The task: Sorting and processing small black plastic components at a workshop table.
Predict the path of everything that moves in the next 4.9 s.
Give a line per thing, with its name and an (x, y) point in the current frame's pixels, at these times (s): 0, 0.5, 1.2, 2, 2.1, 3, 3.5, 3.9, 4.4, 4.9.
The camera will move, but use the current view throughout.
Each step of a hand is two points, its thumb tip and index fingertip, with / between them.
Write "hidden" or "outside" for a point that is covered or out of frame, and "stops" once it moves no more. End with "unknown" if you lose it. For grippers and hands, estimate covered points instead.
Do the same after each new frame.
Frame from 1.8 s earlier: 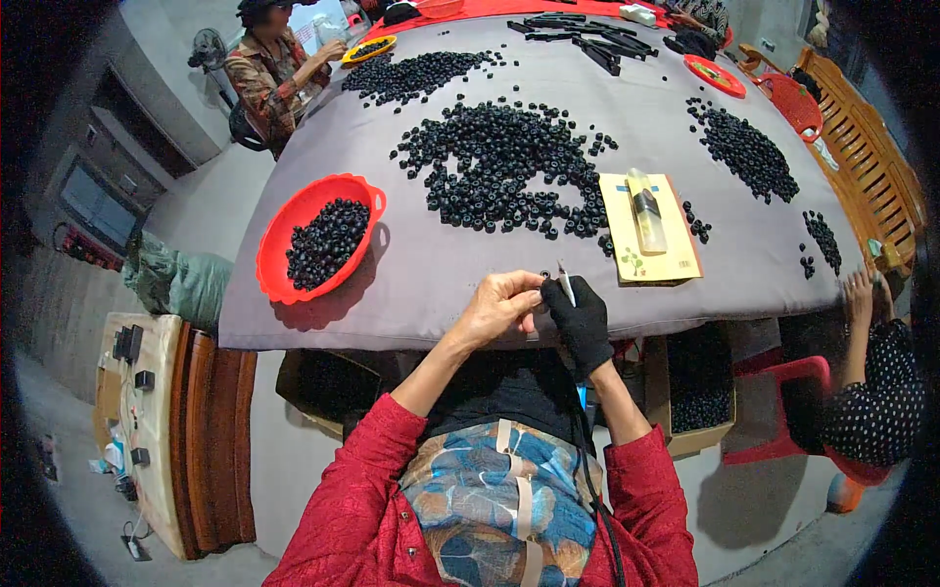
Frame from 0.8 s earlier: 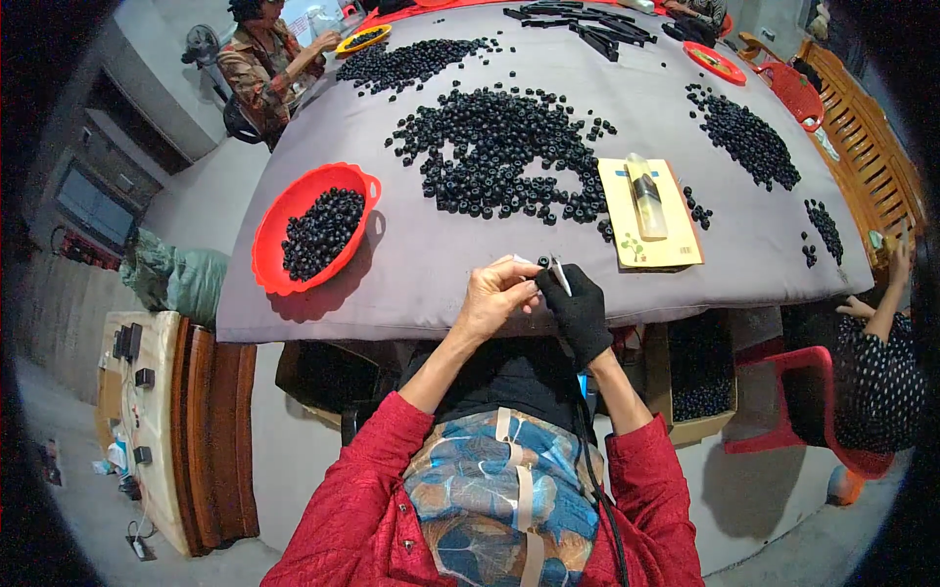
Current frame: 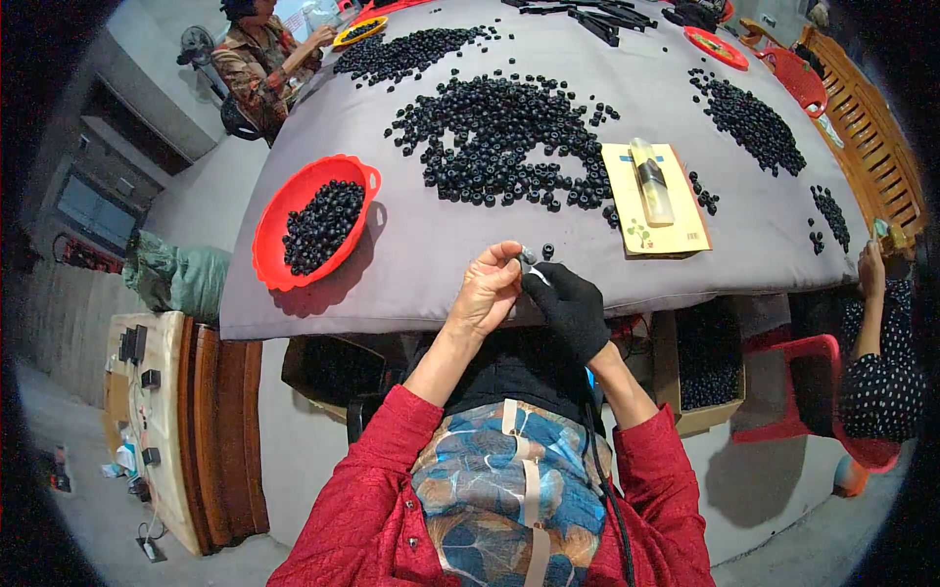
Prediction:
small white-handled craft knife: (538, 274) (535, 272) (531, 267) (528, 266) (528, 266) (539, 260) (545, 256) (563, 262) (601, 242) (591, 248)
small black plastic component: (524, 266) (523, 265) (524, 263) (522, 262) (522, 262) (523, 262) (515, 260) (387, 207) hidden hidden
left hand: (513, 264)/(514, 248) (515, 266)/(514, 249) (517, 264)/(517, 246) (519, 267)/(518, 244) (520, 267)/(519, 243) (519, 265)/(518, 243) (520, 268)/(521, 247) (386, 216)/(381, 202) (509, 240)/(510, 226) (547, 248)/(555, 234)
right hand: (534, 282)/(532, 272) (533, 284)/(529, 270) (532, 283)/(527, 270) (533, 290)/(526, 274) (534, 290)/(526, 274) (549, 285)/(543, 260) (529, 271)/(534, 265) (539, 285)/(543, 262) (581, 238)/(576, 254) (560, 264)/(569, 255)

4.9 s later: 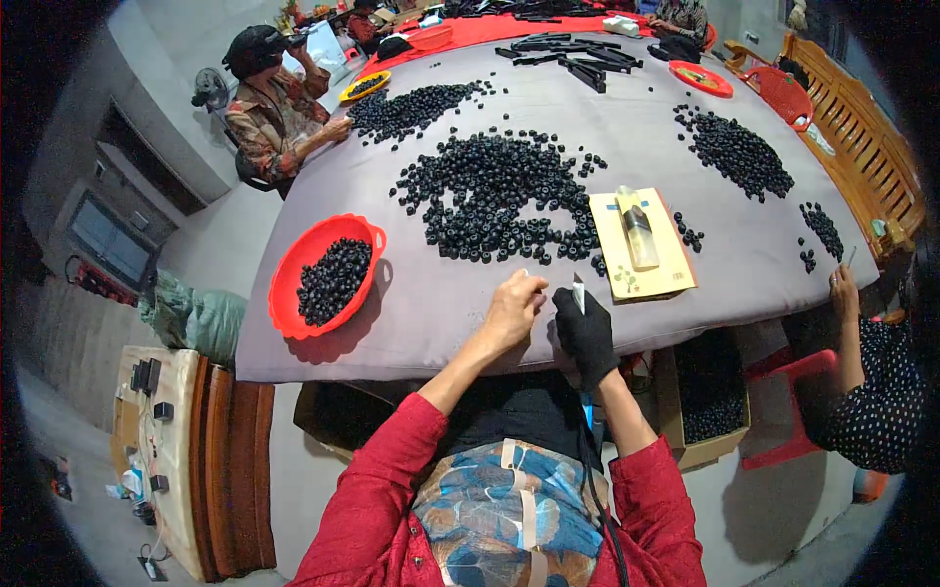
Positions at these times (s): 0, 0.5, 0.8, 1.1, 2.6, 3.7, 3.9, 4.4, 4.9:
small white-handled craft knife: (579, 295) (563, 302) (556, 308) (551, 312) (521, 318) (521, 322) (522, 320) stops
small black plastic component: (542, 289) (537, 301) (533, 305) (529, 314) (507, 315) stops
left hand: (539, 298)/(545, 284) (536, 303)/(543, 294) (529, 305)/(536, 299) (526, 313)/(533, 306) (507, 313)/(508, 298) stops
right hand: (550, 312)/(558, 303) (544, 308)/(547, 303) (539, 313)/(541, 309) (537, 314)/(541, 310) (526, 326)/(521, 315) stops

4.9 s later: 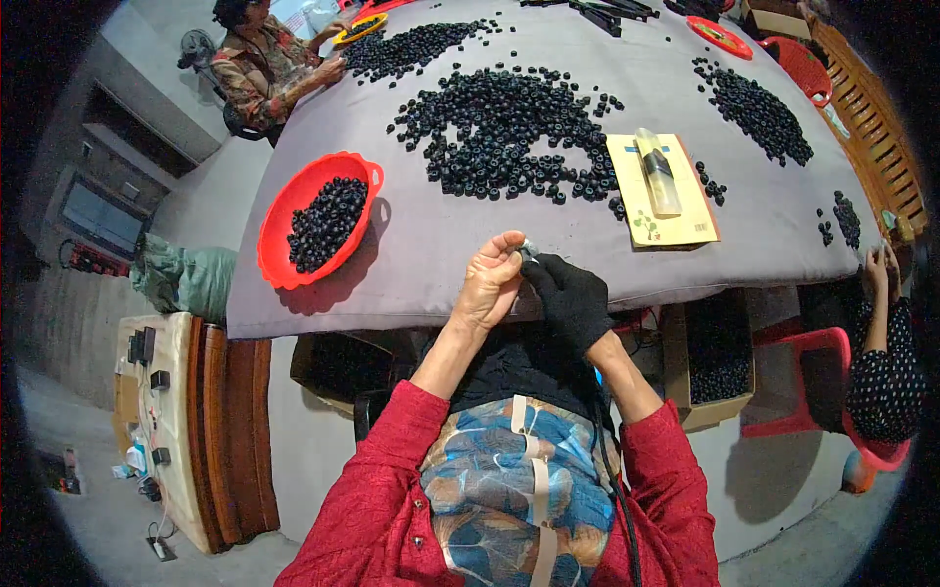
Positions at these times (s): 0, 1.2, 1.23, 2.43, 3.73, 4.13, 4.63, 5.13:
small white-handled craft knife: (532, 258) (531, 257) (532, 256) hidden (536, 262) (534, 261) (543, 251) (550, 241)
right hand: (534, 272)/(532, 262) (535, 267)/(530, 261) (535, 267)/(530, 261) (558, 266)/(551, 237) (539, 280)/(534, 267) (539, 283)/(532, 267) (541, 283)/(532, 266) (546, 277)/(542, 249)

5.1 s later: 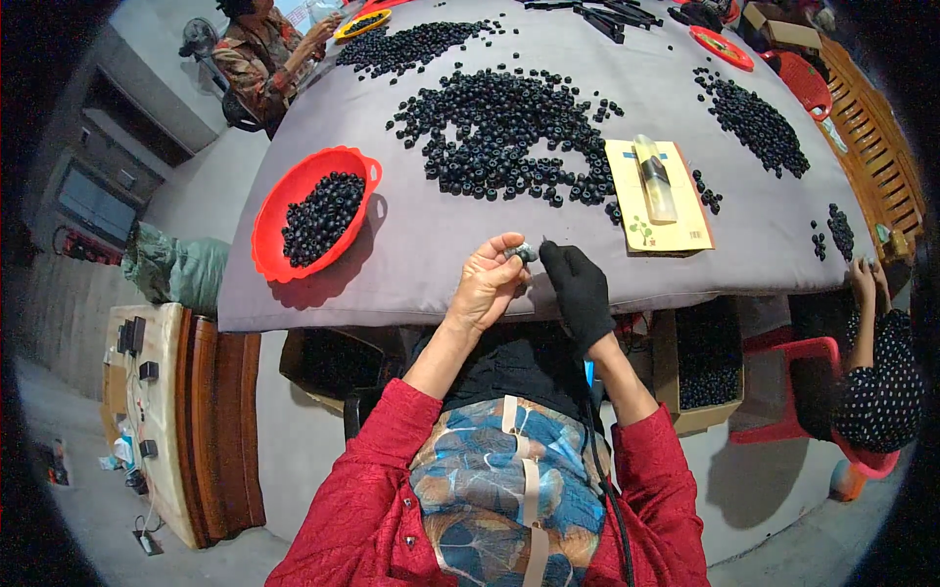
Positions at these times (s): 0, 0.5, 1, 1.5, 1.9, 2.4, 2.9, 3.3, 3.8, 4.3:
small white-handled craft knife: (545, 242) (556, 249) (566, 242) (616, 231) (607, 231) (583, 246) (567, 255) (559, 258) (539, 265) (535, 265)
small black plastic component: (557, 203) (557, 203) (557, 203) (557, 203) (555, 200) (543, 243) (543, 252) (531, 251) (521, 254) (522, 256)
left hand: (517, 260)/(519, 239) (526, 260)/(528, 241) (330, 204)/(326, 198) (519, 213)/(523, 203) (556, 204)/(552, 196) (542, 243)/(554, 236) (539, 260)/(550, 247) (523, 254)/(528, 241) (514, 256)/(517, 237) (519, 260)/(519, 238)
right hand: (540, 278)/(537, 249) (536, 268)/(538, 254) (549, 257)/(554, 254) (598, 230)/(594, 246) (581, 259)/(583, 238) (560, 273)/(563, 243) (547, 269)/(548, 256) (545, 260)/(549, 253) (536, 273)/(538, 260) (534, 273)/(534, 260)

